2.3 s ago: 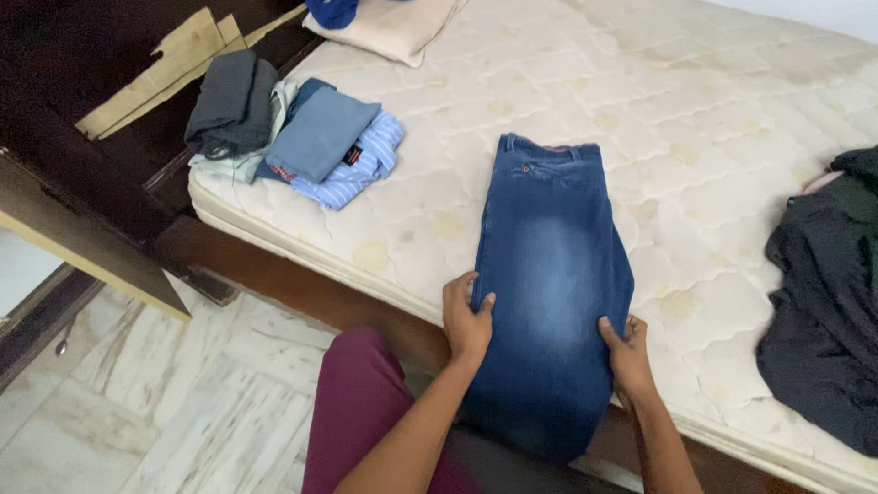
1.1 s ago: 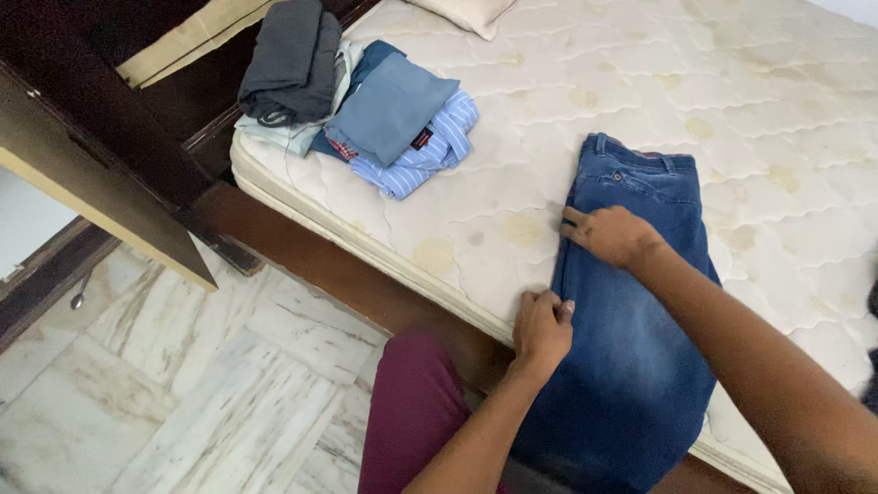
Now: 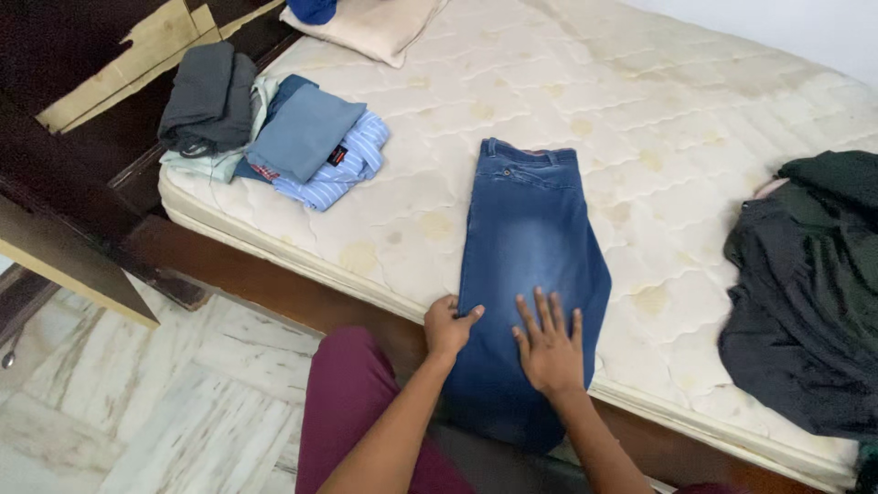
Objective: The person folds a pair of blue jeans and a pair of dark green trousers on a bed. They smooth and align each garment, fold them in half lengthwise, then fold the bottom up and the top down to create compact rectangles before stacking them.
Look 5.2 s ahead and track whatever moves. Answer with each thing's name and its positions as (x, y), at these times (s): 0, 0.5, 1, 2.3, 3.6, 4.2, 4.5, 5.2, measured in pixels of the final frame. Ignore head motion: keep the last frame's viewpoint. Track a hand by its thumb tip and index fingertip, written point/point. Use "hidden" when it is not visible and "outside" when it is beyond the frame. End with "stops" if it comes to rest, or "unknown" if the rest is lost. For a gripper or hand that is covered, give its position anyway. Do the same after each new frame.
blue jeans: (531, 281) (542, 294) (533, 303) (565, 191) (547, 256) (560, 270) (565, 269) (575, 273)
left hand: (483, 307)/(467, 307) (490, 356)/(473, 354) (488, 336)/(486, 345) (554, 95)/(539, 78) (487, 298)/(489, 267) (498, 390)/(486, 374) (514, 384)/(514, 375) (527, 414)/(502, 321)
right hand: (522, 327)/(534, 295) (557, 348)/(603, 322) (587, 358)/(587, 360) (616, 103)/(640, 97) (557, 336)/(558, 333) (552, 423)/(560, 406) (593, 400)/(586, 396) (623, 464)/(609, 444)

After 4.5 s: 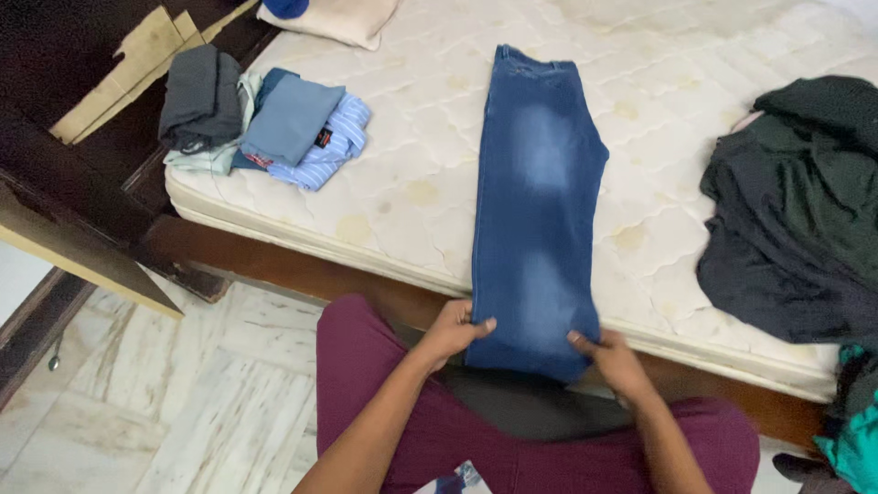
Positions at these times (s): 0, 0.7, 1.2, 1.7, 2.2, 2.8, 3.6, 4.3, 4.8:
blue jeans: (536, 220) (536, 216) (528, 239) (528, 221) (535, 224) (534, 227) (533, 220) (535, 222) (534, 230)
left hand: (497, 327)/(498, 321) (497, 340)/(472, 265) (493, 396)/(508, 335) (479, 352)/(490, 305) (516, 337)/(491, 302) (523, 325)/(518, 295) (476, 302)/(462, 301) (480, 311)/(462, 304) (496, 302)/(475, 285)
right hand: (572, 335)/(567, 335) (595, 382)/(583, 368) (614, 454)/(592, 430) (617, 369)/(581, 355) (577, 378)/(571, 361) (613, 368)/(608, 347) (544, 311)/(560, 297) (538, 337)/(556, 325) (575, 323)/(584, 324)

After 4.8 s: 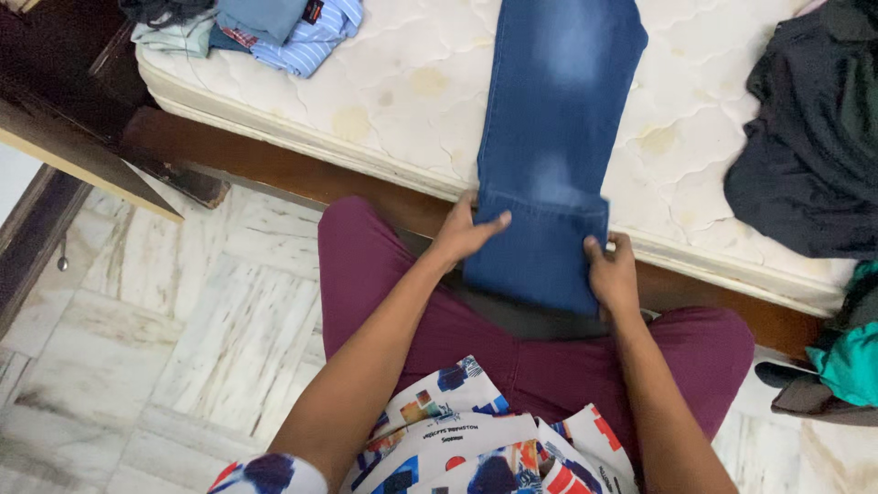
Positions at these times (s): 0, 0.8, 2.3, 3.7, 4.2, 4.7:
blue jeans: (556, 137) (551, 131) (562, 76) (556, 78) (558, 78) (559, 64)
left hand: (506, 219)/(483, 200) (477, 219)/(497, 192) (496, 183)/(485, 187) (517, 168)/(516, 135) (521, 187)/(518, 134) (496, 212)/(513, 154)
right hand: (589, 244)/(598, 244) (605, 258)/(584, 242) (575, 185)/(596, 192) (554, 178)/(581, 141) (540, 200)/(528, 161) (541, 199)/(518, 167)

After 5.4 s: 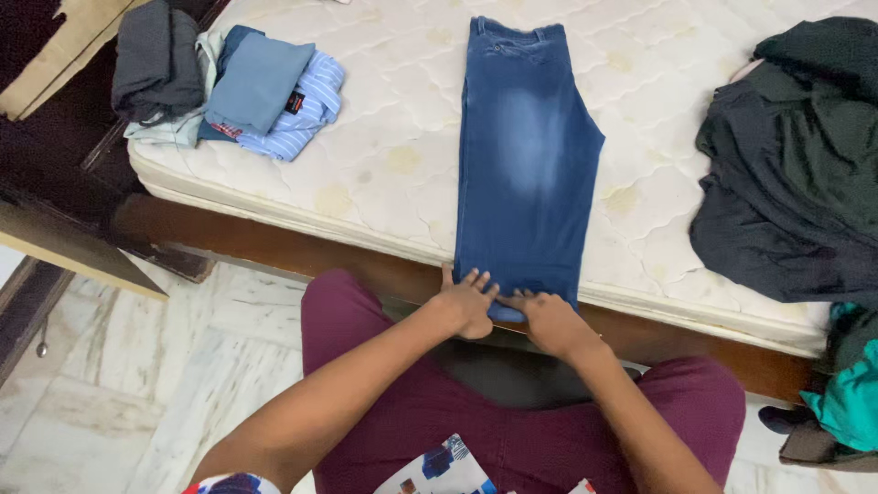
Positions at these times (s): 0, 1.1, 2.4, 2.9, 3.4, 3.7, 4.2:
blue jeans: (525, 165) (524, 152) (525, 130) (527, 141) (528, 150) stops
left hand: (476, 323)/(493, 283) (487, 220)/(463, 201) (499, 204)/(493, 172) (508, 267)/(496, 195) (465, 266)/(489, 209) (474, 254)/(493, 211) (479, 254)/(498, 219)
right hand: (533, 317)/(502, 291) (551, 211)/(569, 194) (518, 201)/(548, 175) (509, 251)/(534, 209) (520, 279)/(551, 221) (527, 269)/(544, 223) (521, 269)/(546, 227)

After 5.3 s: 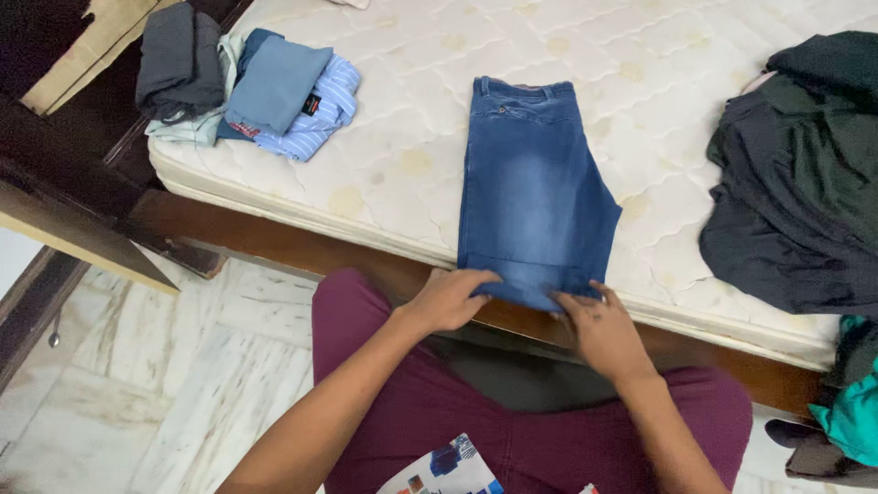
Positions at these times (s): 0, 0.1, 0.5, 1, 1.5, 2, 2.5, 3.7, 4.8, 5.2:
blue jeans: (532, 192) (531, 191) (525, 187) (525, 178) (523, 169) (520, 169) (519, 171) (527, 190) (528, 184) (531, 205)
left hand: (486, 300)/(497, 280) (490, 287)/(497, 268) (492, 247)/(469, 216) (480, 225)/(462, 226) (491, 213)/(488, 180) (492, 185)/(483, 161) (483, 179)/(476, 158) (476, 243)/(449, 224) (485, 239)/(459, 220) (485, 269)/(454, 224)
right hand: (559, 317)/(554, 292) (562, 311)/(560, 285) (567, 247)/(574, 235) (570, 228)/(585, 221) (555, 201)/(561, 189) (536, 191)/(550, 169) (554, 187)/(583, 173) (611, 278)/(639, 270) (528, 261)/(517, 229) (535, 282)/(517, 261)

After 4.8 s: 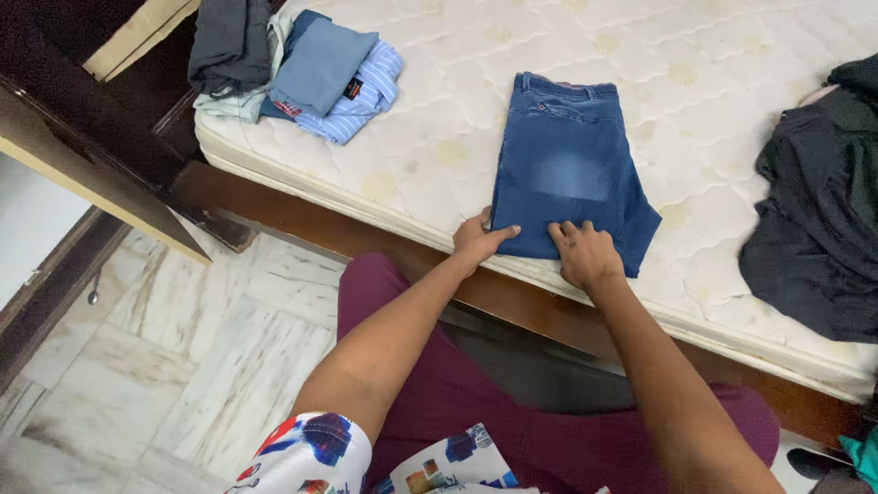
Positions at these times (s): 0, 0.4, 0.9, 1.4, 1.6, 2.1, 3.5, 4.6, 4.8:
blue jeans: (569, 176) (571, 198) (562, 241) (578, 214) (566, 204) (554, 221) (491, 218) (295, 58) (292, 50)
left hand: (519, 229)/(493, 208) (517, 260)/(488, 212) (524, 257)/(531, 253) (526, 200)/(498, 173) (520, 182)/(495, 175) (511, 191)/(493, 185) (445, 204)/(449, 215) (303, 121)/(280, 74) (307, 126)/(285, 79)
right hand: (562, 256)/(553, 222) (568, 278)/(550, 255) (599, 331)/(572, 289) (597, 172)/(591, 154) (581, 162)/(587, 156) (553, 205)/(582, 186) (524, 219)/(515, 229) (347, 139)/(334, 88) (345, 139)/(333, 81)

